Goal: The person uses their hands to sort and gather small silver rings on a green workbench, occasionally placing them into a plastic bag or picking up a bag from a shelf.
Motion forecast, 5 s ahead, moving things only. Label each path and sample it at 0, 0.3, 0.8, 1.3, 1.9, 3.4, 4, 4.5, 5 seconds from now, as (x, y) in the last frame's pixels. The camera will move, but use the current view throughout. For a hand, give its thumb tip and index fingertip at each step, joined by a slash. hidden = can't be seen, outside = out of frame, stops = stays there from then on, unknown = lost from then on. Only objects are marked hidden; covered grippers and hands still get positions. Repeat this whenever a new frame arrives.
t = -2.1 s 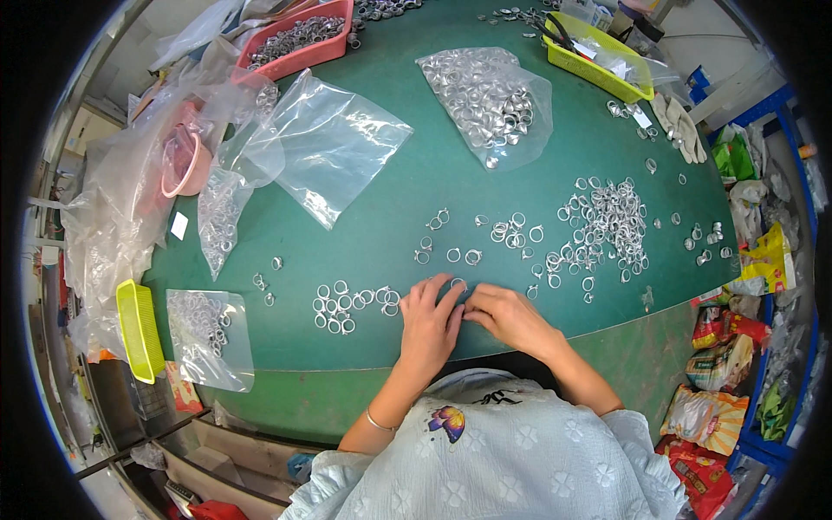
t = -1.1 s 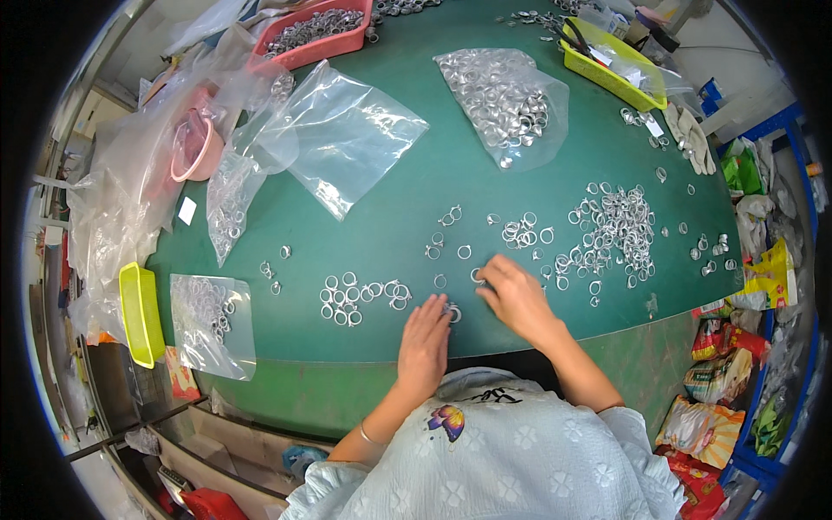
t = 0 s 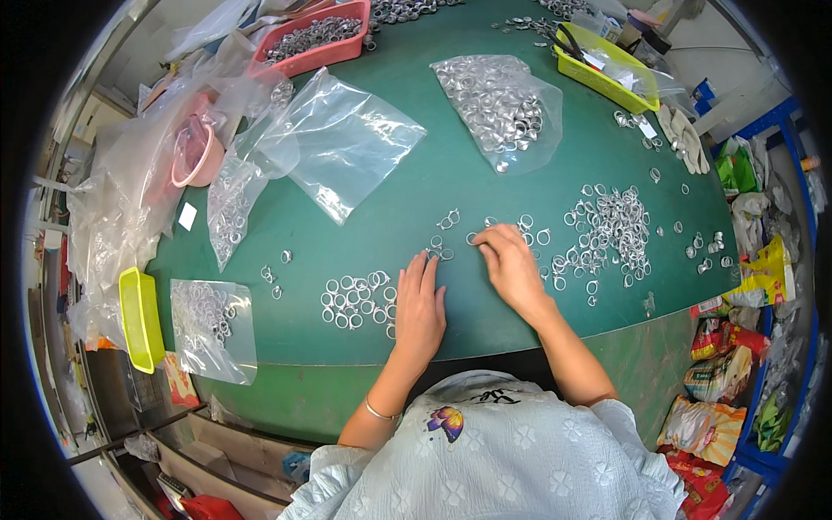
left hand: (438, 290)/(432, 260) (460, 277)/(457, 237) (458, 298)/(462, 270) (450, 300)/(453, 274) (446, 319)/(450, 296) (442, 317)/(450, 302) (477, 314)/(487, 287) (454, 318)/(459, 305) (467, 322)/(474, 298)
right hand: (483, 249)/(481, 241) (490, 251)/(489, 236) (532, 256)/(539, 237) (490, 275)/(493, 266) (485, 296)/(479, 273) (519, 280)/(520, 259) (500, 329)/(493, 309) (512, 293)/(515, 265) (492, 326)/(493, 294)

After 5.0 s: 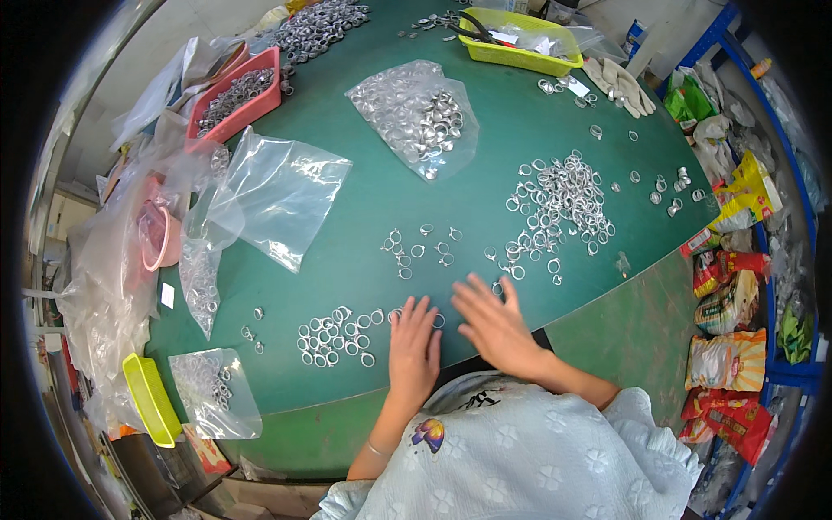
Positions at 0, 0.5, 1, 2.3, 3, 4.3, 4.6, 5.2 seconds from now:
left hand: (436, 333)/(436, 310) (403, 336)/(400, 321) (420, 338)/(416, 318) (415, 308)/(414, 280) (417, 337)/(421, 319) (419, 347)/(452, 343) (437, 358)/(456, 353) (402, 367)/(425, 357)
right hand: (463, 330)/(455, 300) (451, 340)/(447, 301) (483, 323)/(488, 290) (498, 242)/(496, 229) (440, 363)/(430, 323) (444, 378)/(425, 366) (441, 407)/(412, 399) (425, 386)/(404, 377)

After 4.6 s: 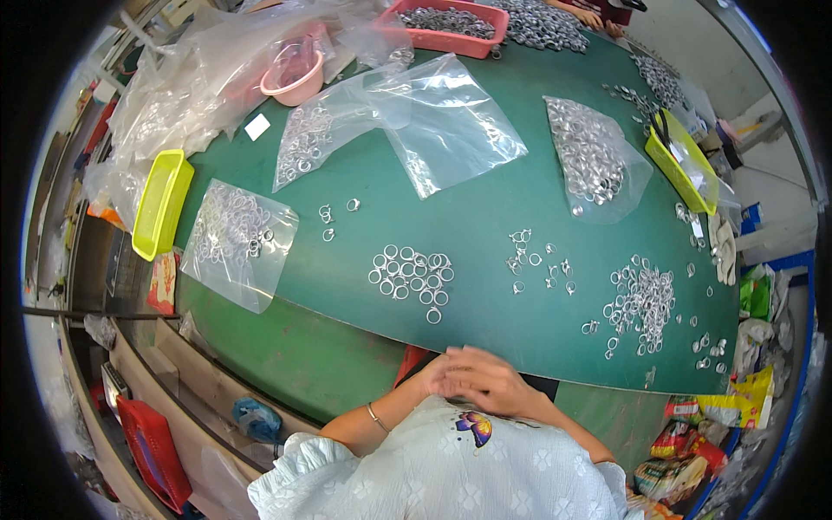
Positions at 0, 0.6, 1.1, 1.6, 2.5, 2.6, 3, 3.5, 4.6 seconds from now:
bunch of silver rings: (412, 273) (412, 273) (412, 273) (412, 273) (432, 352) (433, 365) (435, 364) (421, 376) hidden
left hand: (468, 353)/(484, 360) (436, 342)/(463, 346) (437, 334)/(465, 341) (442, 338)/(467, 341) (434, 331)/(467, 341) (432, 340)/(453, 347) (443, 348)/(458, 357) (416, 352)/(442, 357) (278, 198)/(265, 200)
right hand: (458, 396)/(444, 375) (452, 370)/(443, 351) (436, 358)/(428, 327) (421, 352)/(406, 318) (435, 367)/(418, 350) (439, 384)/(423, 370) (434, 394)/(422, 382) (477, 347)/(470, 341) (469, 343)/(468, 336)

